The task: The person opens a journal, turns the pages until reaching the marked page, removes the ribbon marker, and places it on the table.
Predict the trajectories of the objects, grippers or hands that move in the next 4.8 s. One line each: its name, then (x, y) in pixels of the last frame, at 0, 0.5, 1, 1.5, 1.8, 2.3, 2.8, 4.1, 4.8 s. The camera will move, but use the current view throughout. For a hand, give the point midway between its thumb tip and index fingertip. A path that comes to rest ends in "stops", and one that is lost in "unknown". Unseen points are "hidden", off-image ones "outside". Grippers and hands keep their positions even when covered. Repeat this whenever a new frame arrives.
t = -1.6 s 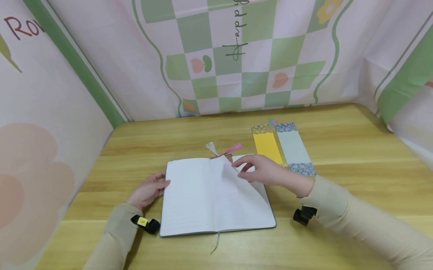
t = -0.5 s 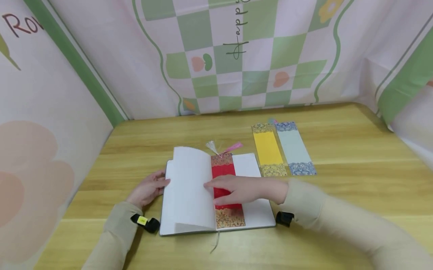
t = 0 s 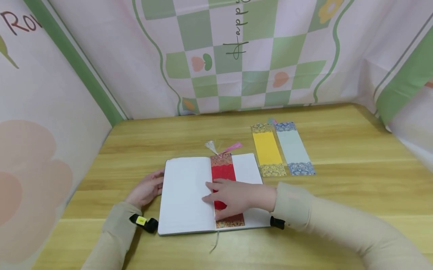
red bookmark with pink tassel: (225, 187) (225, 187) (225, 187) (225, 187) (225, 187) (225, 187) (225, 187) (226, 191) (248, 181)
right hand: (218, 210) (219, 212) (219, 212) (220, 195) (227, 176) (242, 162) (237, 164) (236, 162) (257, 153)

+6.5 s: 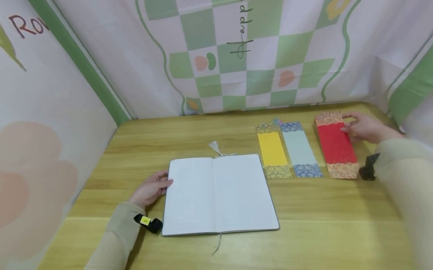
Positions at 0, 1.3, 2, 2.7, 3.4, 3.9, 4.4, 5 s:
red bookmark with pink tassel: (336, 144) (328, 150) stops
right hand: (352, 124) (337, 127) (285, 146) (250, 165) (249, 166) (249, 169) stops

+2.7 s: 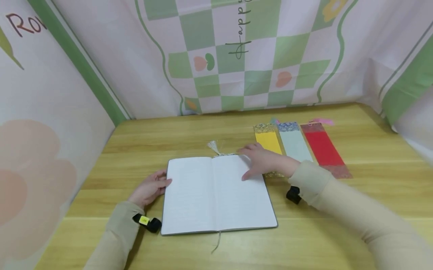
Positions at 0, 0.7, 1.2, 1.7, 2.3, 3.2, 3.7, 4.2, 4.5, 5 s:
right hand: (249, 164) (247, 166) (247, 168) (247, 168) (245, 170) (219, 186) (215, 202) (215, 209) (220, 207) (236, 185)

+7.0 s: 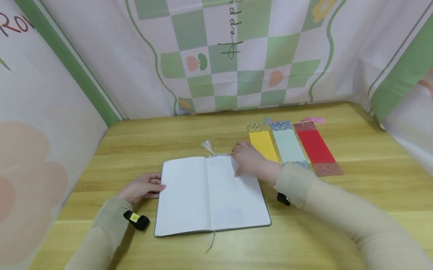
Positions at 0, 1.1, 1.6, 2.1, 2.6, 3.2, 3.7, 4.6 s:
right hand: (242, 166) (224, 164) (206, 199) (205, 210) (204, 212) (204, 208) (225, 163) (236, 163)

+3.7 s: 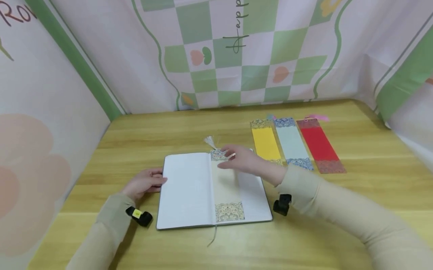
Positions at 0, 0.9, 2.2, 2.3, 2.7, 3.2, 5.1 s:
cream bookmark with white tassel: (227, 184) (226, 183) (234, 184) (237, 182) (259, 164) (318, 134) (344, 143)
right hand: (228, 159) (239, 159) (243, 153) (246, 150) (270, 132) (331, 103) (356, 121)

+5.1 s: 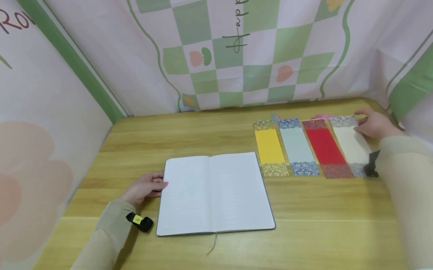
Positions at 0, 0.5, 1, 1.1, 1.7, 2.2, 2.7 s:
green-covered journal: (212, 194) (213, 194) (212, 193) (212, 192) (213, 190) (225, 190) (236, 188)
left hand: (176, 179) (177, 179) (176, 175) (176, 172) (196, 151) (221, 152) (241, 187)
right hand: (366, 121) (344, 114) (278, 148) (265, 155) (215, 164) (223, 151) (256, 153)

